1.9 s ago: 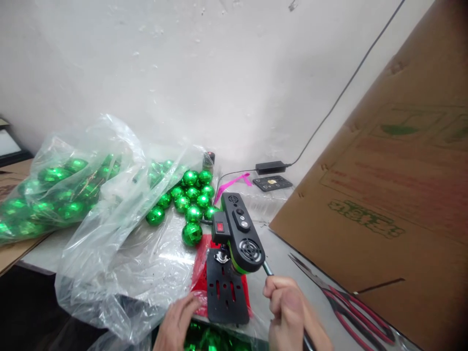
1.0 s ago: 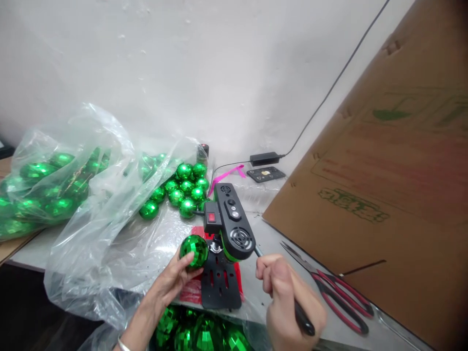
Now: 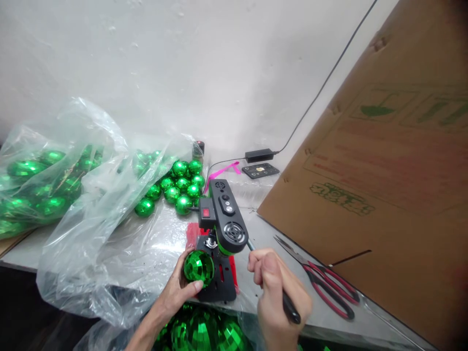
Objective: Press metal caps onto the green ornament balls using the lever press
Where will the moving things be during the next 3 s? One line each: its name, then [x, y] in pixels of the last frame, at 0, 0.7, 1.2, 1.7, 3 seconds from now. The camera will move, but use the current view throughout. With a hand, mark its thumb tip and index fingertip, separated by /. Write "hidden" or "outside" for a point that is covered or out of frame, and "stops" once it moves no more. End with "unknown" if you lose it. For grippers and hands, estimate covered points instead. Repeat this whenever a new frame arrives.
green faceted ornament ball: [198, 269] [192, 282] [192, 283] [193, 283] [196, 284]
left hand: [199, 279]/[194, 249] [189, 278]/[190, 260] [193, 284]/[192, 262] [193, 284]/[193, 262] [193, 290]/[194, 263]

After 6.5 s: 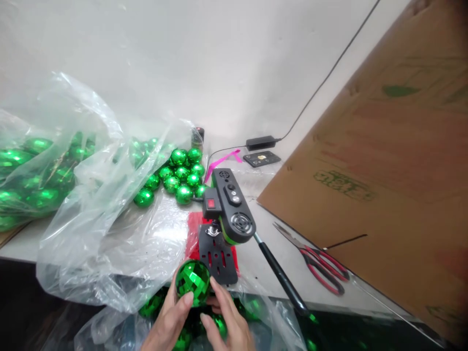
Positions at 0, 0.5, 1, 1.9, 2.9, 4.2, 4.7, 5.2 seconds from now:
green faceted ornament ball: [193, 283] [207, 247] [215, 253] [220, 256] [220, 255] hidden hidden hidden
green faceted ornament ball: [184, 195] [184, 195] [184, 195] [184, 195] [184, 195] [184, 195] [185, 192] [183, 240]
left hand: [186, 285]/[191, 262] [210, 249]/[197, 236] [224, 261]/[207, 238] [227, 266]/[210, 240] [227, 265]/[211, 239] unknown

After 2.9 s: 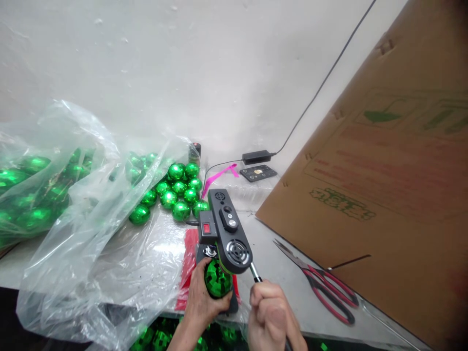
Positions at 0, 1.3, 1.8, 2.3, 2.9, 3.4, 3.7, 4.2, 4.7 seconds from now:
green faceted ornament ball: [181, 212] [181, 212] [181, 208] [178, 263] [211, 279] [212, 281] [214, 276] [218, 279] [218, 280]
black-handled press lever: [272, 314] hidden hidden [277, 304] [286, 311] [285, 311] [283, 309] [279, 312] [272, 313]

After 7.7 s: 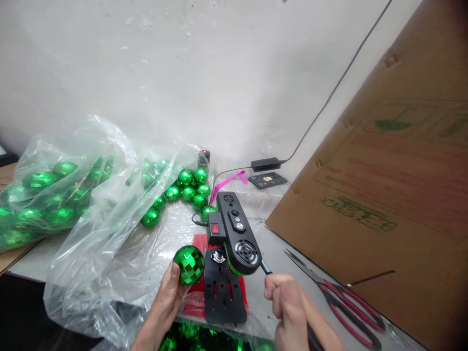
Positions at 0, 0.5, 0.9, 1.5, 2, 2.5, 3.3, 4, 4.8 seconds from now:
green faceted ornament ball: [189, 265] [220, 283] [229, 289] [228, 285] [229, 289] [228, 286] stops
black-handled press lever: [287, 305] [294, 313] [294, 314] [295, 311] [296, 312] [293, 314] [285, 319] [282, 317] [281, 319]
left hand: [175, 259]/[192, 257] [223, 292]/[204, 265] [229, 304]/[212, 269] [230, 301]/[215, 264] [228, 306]/[216, 265] [228, 298]/[218, 264] stops
right hand: [285, 276]/[268, 316] [284, 284]/[269, 317] [286, 285]/[268, 316] [290, 280]/[273, 318] [286, 279]/[271, 317] [286, 285]/[269, 315] [281, 299]/[266, 331] [284, 302]/[264, 331] [286, 305]/[267, 334]

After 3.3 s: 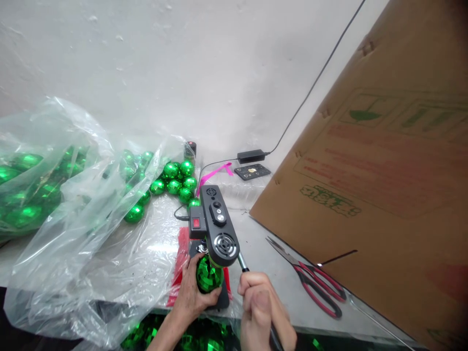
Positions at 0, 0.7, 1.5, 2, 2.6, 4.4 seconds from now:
black-handled press lever: [260, 303] [257, 302] [256, 304] [256, 302] [249, 305] [258, 290]
left hand: [213, 286]/[203, 256] [213, 287]/[204, 256] [213, 285]/[203, 255] [213, 286]/[202, 254] [213, 284]/[203, 255] [149, 232]/[159, 236]
right hand: [256, 285]/[242, 316] [259, 288]/[241, 316] [261, 290]/[243, 318] [259, 290]/[241, 317] [255, 303]/[233, 315] [259, 267]/[245, 300]

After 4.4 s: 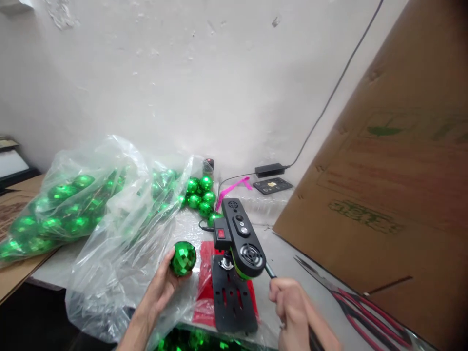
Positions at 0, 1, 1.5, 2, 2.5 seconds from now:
green faceted ornament ball: [184, 258] [231, 290] [234, 295] stops
black-handled press lever: [290, 306] [296, 315] [296, 319] [294, 324] [292, 324]
left hand: [176, 244]/[183, 249] [235, 302]/[224, 270] [241, 308]/[227, 274] stops
right hand: [288, 282]/[278, 317] [287, 291]/[274, 316] [287, 297]/[275, 323] [287, 308]/[273, 333] [289, 311]/[273, 338]

